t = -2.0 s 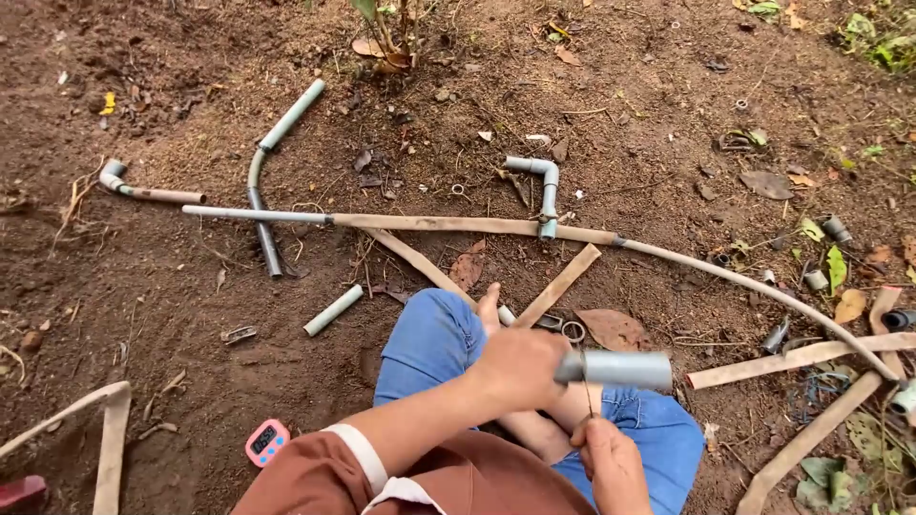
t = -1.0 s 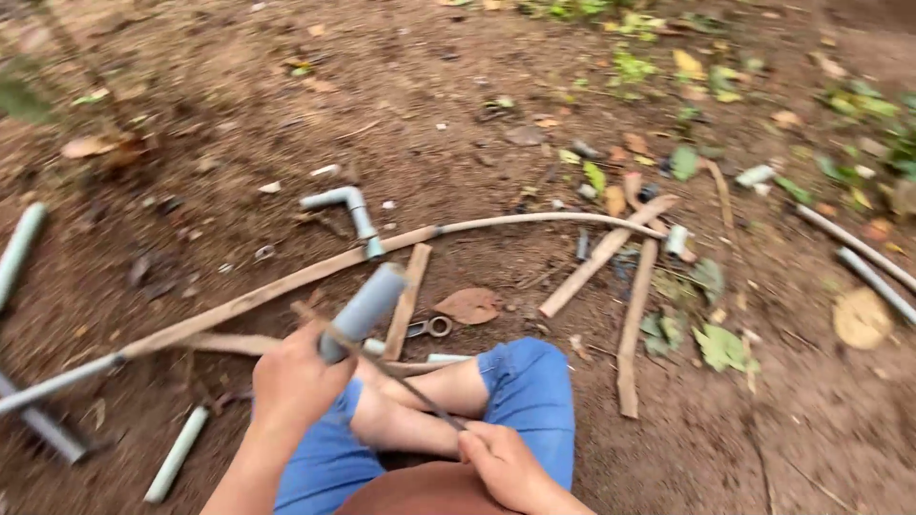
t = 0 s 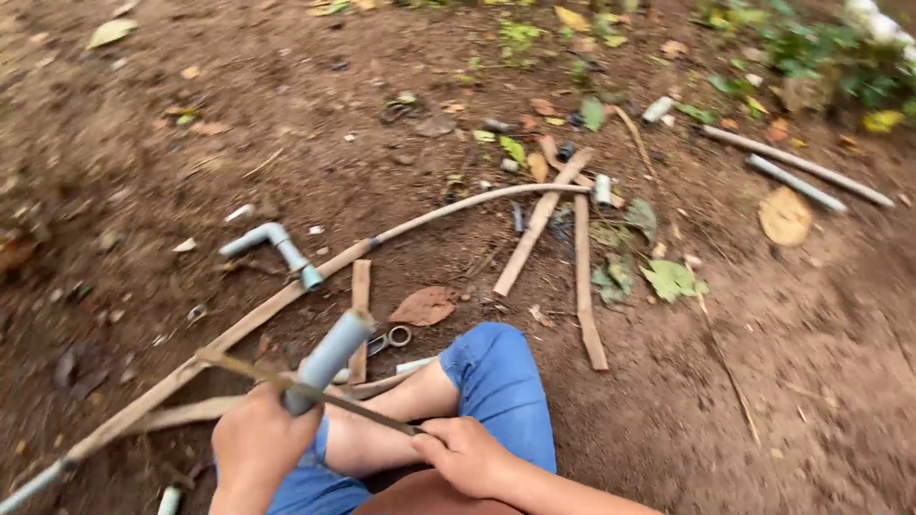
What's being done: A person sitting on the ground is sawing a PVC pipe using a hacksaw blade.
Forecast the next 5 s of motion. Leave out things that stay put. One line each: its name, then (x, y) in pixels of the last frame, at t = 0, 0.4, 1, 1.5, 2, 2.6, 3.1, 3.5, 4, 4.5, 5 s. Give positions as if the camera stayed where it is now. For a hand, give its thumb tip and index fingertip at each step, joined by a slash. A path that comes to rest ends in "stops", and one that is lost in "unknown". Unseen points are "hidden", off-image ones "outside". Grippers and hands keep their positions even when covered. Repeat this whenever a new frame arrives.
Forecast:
short grey PVC pipe: (323, 365) (327, 365) (309, 361) (329, 369) (368, 373) (363, 371) (318, 367) (332, 360) (320, 367) (330, 366) (330, 369)
hacksaw blade: (315, 393) (350, 389) (379, 371) (347, 379) (324, 368) (320, 366) (326, 391) (325, 380) (331, 395) (325, 399) (296, 386)
left hand: (313, 402)/(284, 399) (315, 412)/(300, 399) (289, 410)/(275, 401) (308, 414)/(292, 410) (344, 416)/(338, 415) (338, 409)/(328, 407) (301, 400)/(278, 408) (321, 400)/(300, 393) (308, 409)/(289, 410) (317, 407)/(288, 411) (323, 402)/(282, 411)
right hand: (421, 444)/(429, 458) (440, 440)/(439, 452) (462, 422)/(473, 446) (437, 427)/(447, 451) (413, 424)/(424, 452) (408, 420)/(420, 447) (420, 438)/(427, 457) (413, 433)/(422, 453) (427, 438)/(439, 455) (421, 454)/(404, 452) (407, 447)/(415, 459)

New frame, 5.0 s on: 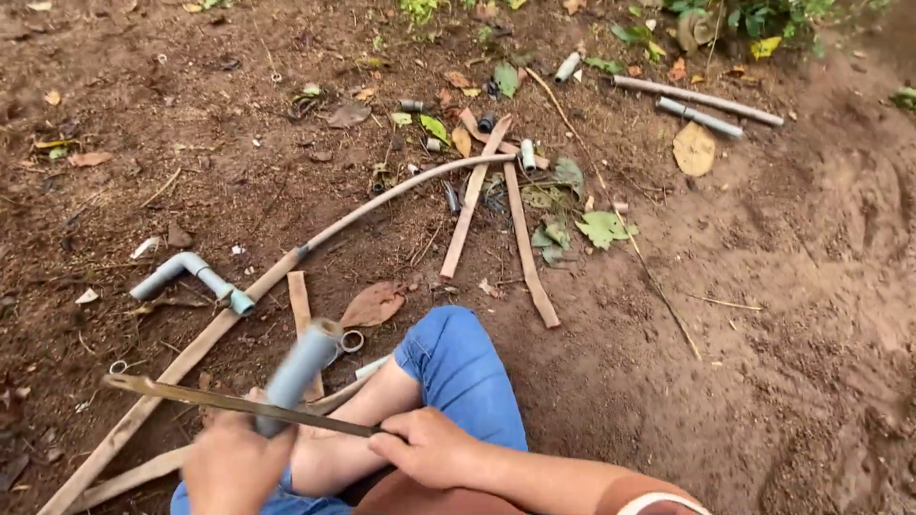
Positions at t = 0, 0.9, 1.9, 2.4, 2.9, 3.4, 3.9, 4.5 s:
short grey PVC pipe: (293, 383) (294, 373) (278, 369) (345, 380) (291, 377) (315, 388) (189, 377) (212, 384)
hacksaw blade: (253, 408) (310, 392) (329, 385) (306, 374) (297, 400) (280, 408) (394, 390) (379, 328)
left hand: (290, 419)/(248, 436) (280, 423)/(272, 417) (267, 412)/(253, 421) (323, 423)/(320, 423) (279, 420)/(256, 425) (296, 432)/(287, 431) (184, 431)/(160, 431) (220, 414)/(195, 436)
right hand: (381, 446)/(392, 456) (410, 426)/(423, 447) (423, 416)/(441, 432) (397, 418)/(410, 442) (401, 432)/(414, 450) (378, 444)/(400, 464) (441, 436)/(450, 461) (442, 431)/(449, 446)

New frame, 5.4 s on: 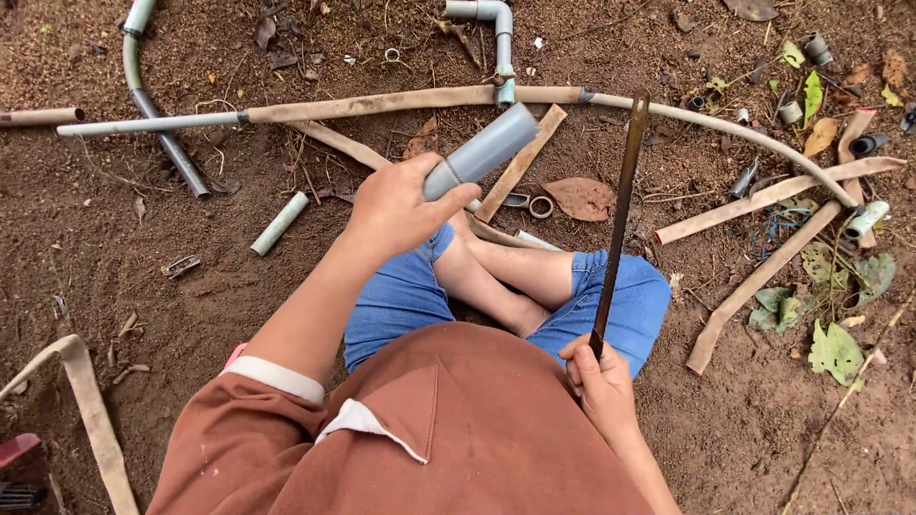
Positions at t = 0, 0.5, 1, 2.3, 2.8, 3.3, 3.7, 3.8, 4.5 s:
short grey PVC pipe: (472, 160) (399, 147) (367, 169) (313, 213) (309, 192) (319, 191) (427, 180) (455, 184) (509, 193)
hacksaw blade: (618, 232) (623, 230) (644, 245) (630, 316) (645, 282) (636, 284) (655, 304) (655, 301) (502, 194)
left hand: (471, 195)/(443, 191) (358, 141)/(397, 178) (383, 213)/(378, 195) (328, 267)/(317, 221) (329, 252)/(316, 202) (342, 237)/(330, 196) (428, 228)/(424, 185) (449, 224)/(447, 178) (486, 215)/(472, 199)
right hand: (581, 348)/(564, 356) (587, 346)/(568, 354) (599, 363)/(578, 367) (598, 398)/(587, 396) (605, 401)/(595, 396) (599, 400)/(595, 394) (613, 405)/(607, 398) (618, 399)/(608, 390) (532, 292)/(535, 279)

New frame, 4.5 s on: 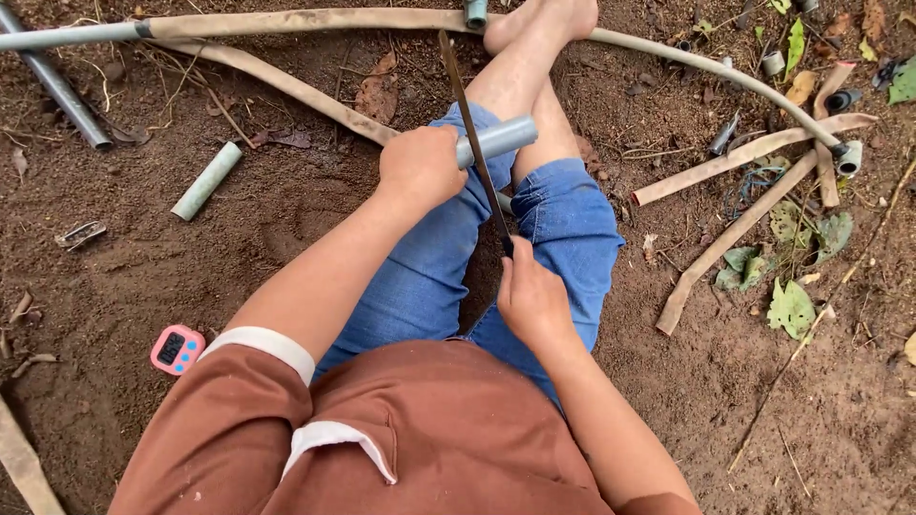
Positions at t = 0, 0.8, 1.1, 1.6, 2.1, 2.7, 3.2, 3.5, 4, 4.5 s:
short grey PVC pipe: (484, 145) (465, 175) (454, 171) (456, 175) (453, 175) (457, 167) (461, 174) (467, 166) (484, 159) (479, 180)
hacksaw blade: (477, 146) (458, 179) (450, 182) (444, 164) (445, 174) (441, 156) (434, 130) (469, 181) (478, 153) (462, 148)
left hand: (458, 171)/(441, 151) (443, 201)/(422, 173) (413, 199)/(409, 175) (415, 203)/(414, 181) (411, 206)/(413, 181) (414, 200)/(416, 178) (418, 202)/(419, 185) (432, 194)/(430, 181) (445, 183)/(448, 175) (437, 200)/(437, 195)
right hand: (509, 259)/(511, 245) (500, 292)/(502, 279) (494, 293)/(494, 279) (486, 281)/(488, 273) (490, 283)/(491, 278) (477, 262)/(480, 249) (477, 236)/(481, 224) (500, 279)/(510, 269) (519, 267)/(526, 258) (487, 240)/(495, 230)

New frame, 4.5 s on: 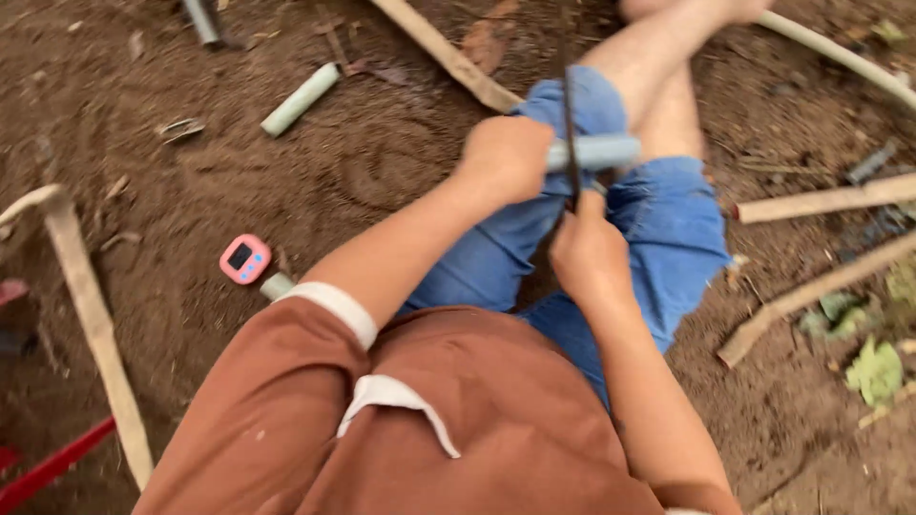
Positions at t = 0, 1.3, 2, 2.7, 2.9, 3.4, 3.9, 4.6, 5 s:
short grey PVC pipe: (580, 153) (557, 151) (571, 153) (642, 211) (641, 209) (645, 209) (655, 204) stops
hacksaw blade: (570, 114) (545, 127) (596, 117) (660, 210) (647, 205) (653, 204) (658, 210) (655, 212) (656, 237)
left hand: (528, 166)/(529, 161) (503, 170)/(511, 153) (525, 179)/(524, 152) (600, 218)/(604, 194) (597, 217)/(601, 194) (596, 216)/(604, 193) (607, 199)/(612, 186) (604, 200)/(610, 185) (605, 206)/(610, 192)
right hand: (569, 220)/(581, 211) (556, 254)/(559, 249) (585, 260)/(584, 245) (629, 325)/(637, 304) (622, 318)/(636, 294) (620, 320)/(643, 283) (626, 331)/(654, 285) (632, 332)/(654, 286) (635, 362)/(658, 313)

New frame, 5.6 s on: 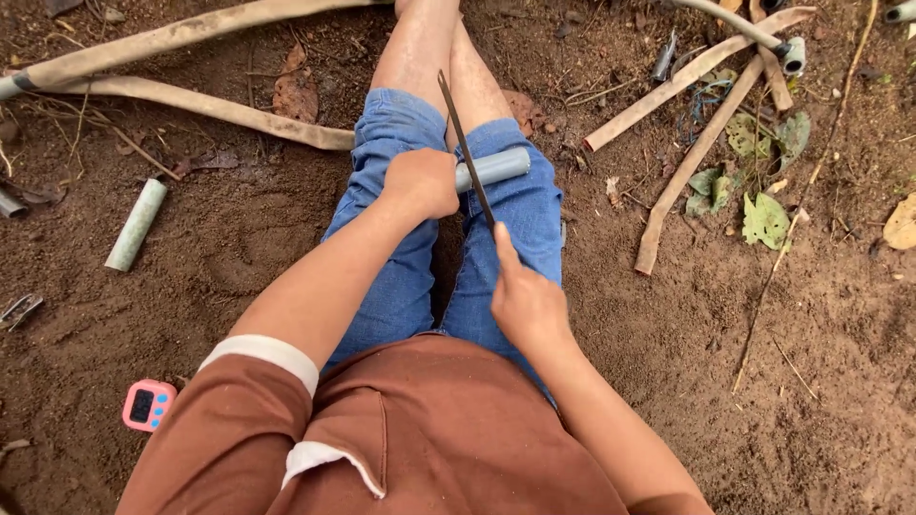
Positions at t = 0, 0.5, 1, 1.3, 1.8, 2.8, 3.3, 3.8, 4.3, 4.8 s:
hacksaw blade: (469, 157) (465, 159) (469, 163) (479, 184) (467, 158) (462, 142) (463, 138) (464, 142) (458, 139) (452, 137)
right hand: (509, 275)/(504, 225) (497, 289)/(492, 233) (499, 294)/(497, 235) (522, 313)/(513, 257) (505, 286)/(499, 230) (502, 261)/(498, 208) (501, 261)/(495, 206) (500, 269)/(494, 216) (497, 260)/(490, 208) (492, 256)/(487, 203)

